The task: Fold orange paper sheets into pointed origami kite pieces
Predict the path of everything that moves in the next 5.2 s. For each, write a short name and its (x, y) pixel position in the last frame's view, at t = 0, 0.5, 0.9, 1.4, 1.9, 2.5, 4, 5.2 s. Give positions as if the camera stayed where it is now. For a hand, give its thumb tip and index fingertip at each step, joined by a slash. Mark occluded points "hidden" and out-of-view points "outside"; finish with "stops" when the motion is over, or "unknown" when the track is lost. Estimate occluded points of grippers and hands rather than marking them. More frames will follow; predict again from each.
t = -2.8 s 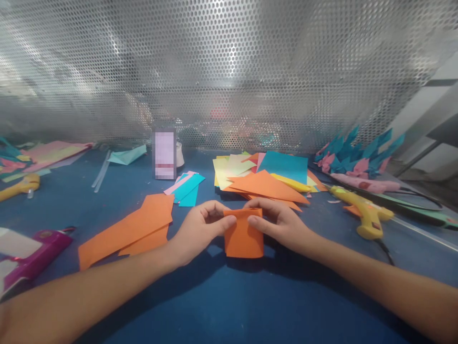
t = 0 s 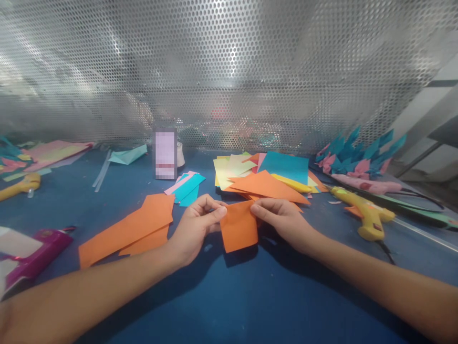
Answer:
orange paper sheet: (239, 226) (240, 259) (234, 242) (224, 224) (241, 217) (241, 207) (254, 247) (251, 245)
left hand: (228, 207)/(217, 214) (243, 229)/(238, 229) (233, 212)/(225, 215) (224, 203)/(221, 199) (235, 213)/(236, 216) (226, 196)/(231, 203) (217, 220)/(232, 186) (243, 258)/(239, 247)
right hand: (250, 207)/(248, 218) (239, 230)/(249, 242) (241, 222)/(252, 235) (245, 229)/(239, 212) (247, 215)/(247, 219) (261, 192)/(252, 210) (246, 218)/(259, 224) (254, 210)/(257, 205)

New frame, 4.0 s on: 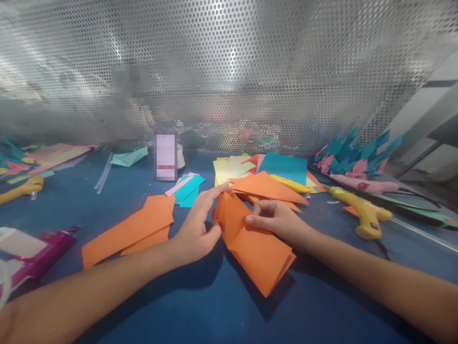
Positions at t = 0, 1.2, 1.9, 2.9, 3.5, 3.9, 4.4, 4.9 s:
orange paper sheet: (252, 245) (249, 243) (247, 246) (244, 252) stops
left hand: (216, 219)/(230, 187) (241, 256)/(238, 246) (249, 270)/(243, 248) (246, 273)/(233, 226) (245, 273)/(235, 222) (246, 272)/(234, 222) (244, 272)/(235, 229) (245, 275)/(234, 232)
right hand: (244, 217)/(257, 223) (252, 209)/(255, 205) (252, 212)/(245, 200) (247, 232)/(238, 238) (248, 235)/(239, 240) (247, 237)/(239, 242) stops

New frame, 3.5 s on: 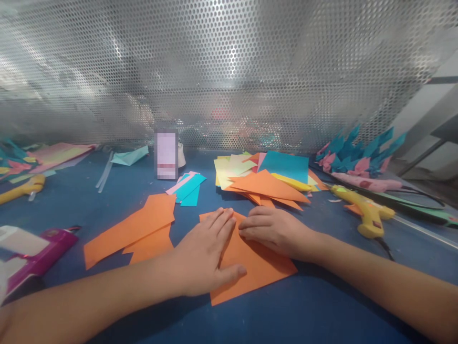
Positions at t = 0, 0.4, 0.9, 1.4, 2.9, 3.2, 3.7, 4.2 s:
left hand: (247, 271)/(236, 220) (248, 270)/(235, 220) (246, 271)/(236, 227) (247, 273)/(235, 231) (243, 253)/(246, 223) (242, 253)/(246, 224) (240, 249)/(242, 235) (239, 249)/(244, 232)
right hand: (249, 234)/(240, 238) (249, 236)/(240, 240) (249, 237)/(241, 241) (250, 238)/(241, 242) (251, 240)/(242, 243) (250, 226)/(246, 231) (268, 222)/(259, 232) (275, 223)/(259, 230)

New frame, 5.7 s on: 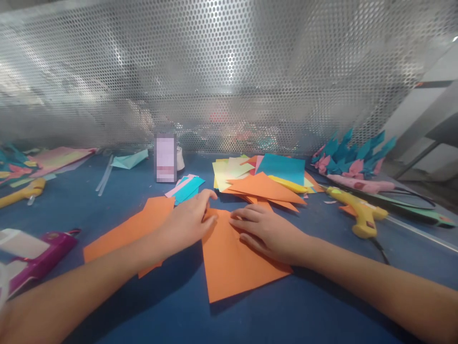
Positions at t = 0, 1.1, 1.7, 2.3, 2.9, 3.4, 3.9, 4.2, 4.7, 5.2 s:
left hand: (215, 215)/(216, 203) (236, 240)/(235, 246) (237, 239)/(236, 245) (228, 231)/(231, 242) (227, 235)/(226, 227) (226, 233)/(222, 233) (219, 234)/(214, 249) (218, 235)/(212, 249) (216, 240)/(211, 245) (223, 231)/(224, 230)
right hand: (241, 235)/(229, 225) (242, 234)/(234, 233) (241, 239)/(237, 241) (242, 243)/(236, 241) (241, 243)/(236, 242) (243, 243)/(236, 242) (242, 243)/(236, 242) (243, 244)/(236, 243) (242, 244)/(236, 242) (240, 246)/(238, 230)

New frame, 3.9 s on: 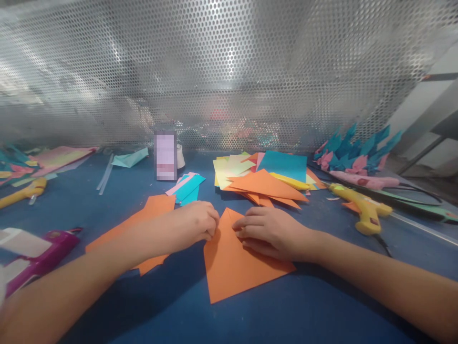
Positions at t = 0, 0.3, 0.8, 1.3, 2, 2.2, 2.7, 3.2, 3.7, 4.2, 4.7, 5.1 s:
left hand: (220, 232)/(215, 247) (219, 233)/(213, 247) (217, 238)/(211, 243) (223, 229)/(225, 228) (228, 226)/(233, 231) (228, 227)/(235, 228) (229, 227)/(239, 222) (228, 228)/(238, 222) (228, 228)/(238, 217) (229, 229)/(239, 221) stops
right hand: (244, 241)/(237, 240) (244, 242)/(237, 241) (244, 242)/(237, 240) (241, 244)/(239, 228) (251, 210)/(247, 208) (251, 210)/(248, 213) (253, 216)/(244, 222) (254, 220)/(244, 223) stops

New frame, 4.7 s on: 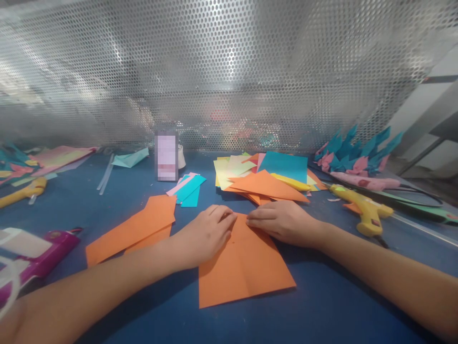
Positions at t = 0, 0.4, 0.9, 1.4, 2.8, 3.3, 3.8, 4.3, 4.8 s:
left hand: (230, 230)/(239, 222) (230, 231)/(238, 222) (231, 230)/(239, 224) (230, 228)/(239, 222) (228, 228)/(240, 222) (227, 229)/(240, 222) (229, 230)/(239, 223) (229, 229)/(234, 220) (228, 229)/(238, 210)
right hand: (257, 224)/(247, 225) (258, 224)/(247, 226) (258, 223)/(248, 226) (257, 224)/(248, 228) (252, 221)/(233, 215) (251, 220)/(234, 216) (257, 223)/(251, 223) (257, 219)/(263, 222) (249, 222)/(252, 219)

